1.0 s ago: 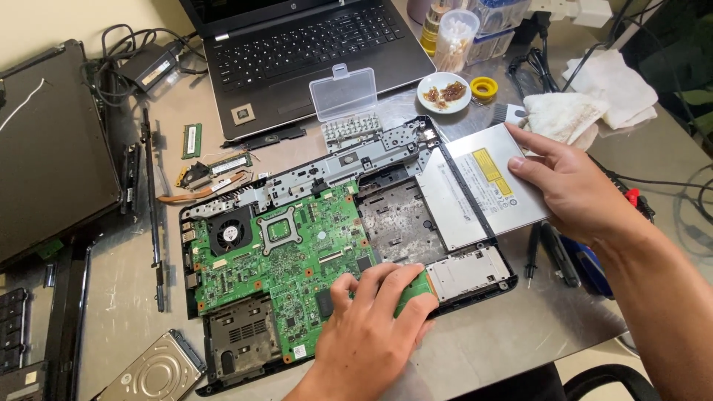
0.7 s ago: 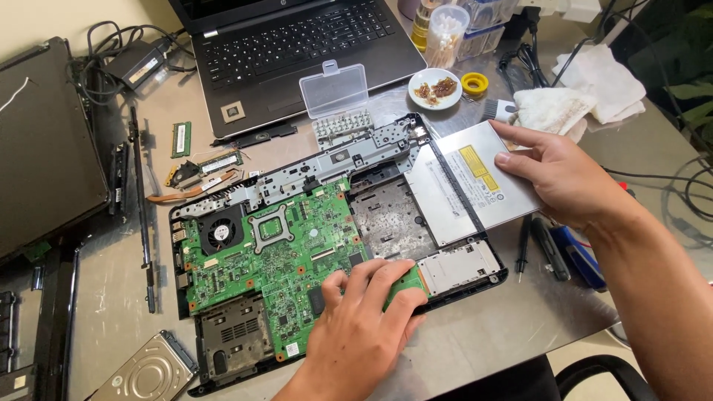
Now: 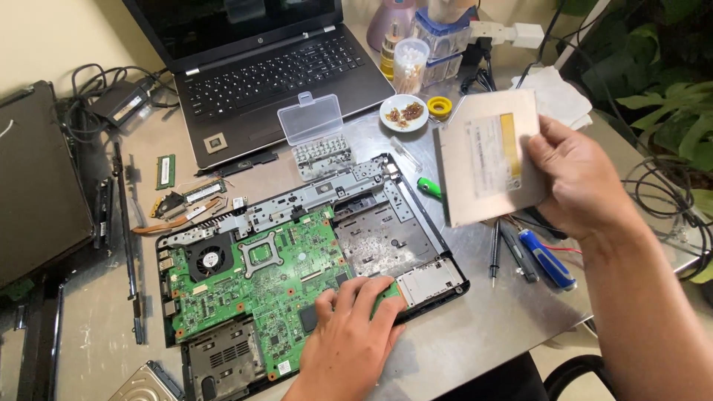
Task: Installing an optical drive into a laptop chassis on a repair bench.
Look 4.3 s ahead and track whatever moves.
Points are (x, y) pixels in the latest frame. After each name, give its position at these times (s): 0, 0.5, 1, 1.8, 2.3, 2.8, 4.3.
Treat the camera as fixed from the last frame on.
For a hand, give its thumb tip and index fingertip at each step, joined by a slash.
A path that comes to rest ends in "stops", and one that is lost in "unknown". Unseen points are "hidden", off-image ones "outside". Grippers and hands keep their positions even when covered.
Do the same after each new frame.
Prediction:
silver optical drive with yellow label: (491, 157) (399, 229) (316, 292) (317, 303) (295, 292) (460, 179) (468, 191)
left hand: (399, 330)/(398, 307) (345, 312)/(317, 231) (310, 343)/(253, 242) (372, 327)/(247, 286) (328, 360)/(197, 266) (415, 348)/(368, 258) (404, 333)/(388, 303)
right hand: (531, 139)/(520, 111) (430, 245)/(446, 222) (376, 306)/(356, 292) (311, 329)/(288, 233) (371, 323)/(319, 249) (493, 178)/(500, 163) (477, 149)/(479, 133)

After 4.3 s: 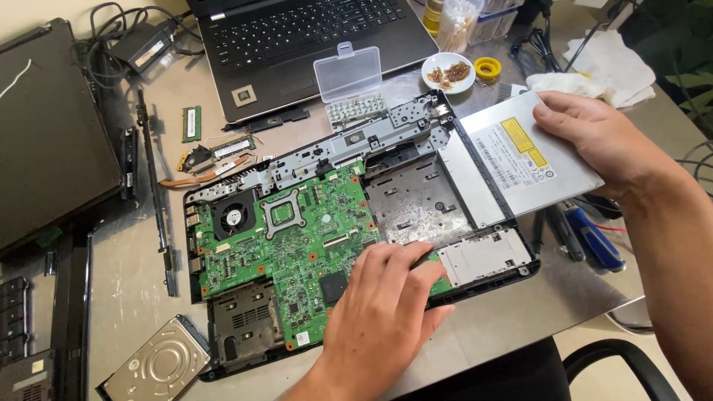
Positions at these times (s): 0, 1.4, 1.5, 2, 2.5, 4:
silver optical drive with yellow label: (516, 162) (469, 186) (465, 185) (428, 197) stops
left hand: (447, 304)/(437, 272) (450, 299)/(439, 272) (448, 303)/(441, 268) (443, 281)/(456, 269) (441, 280)/(447, 271) (448, 295)/(432, 234)
right hand: (536, 115)/(536, 98) (483, 150)/(470, 123) (480, 145)/(464, 122) (440, 173)/(441, 139) (458, 210)/(447, 156) (443, 227)/(443, 178)

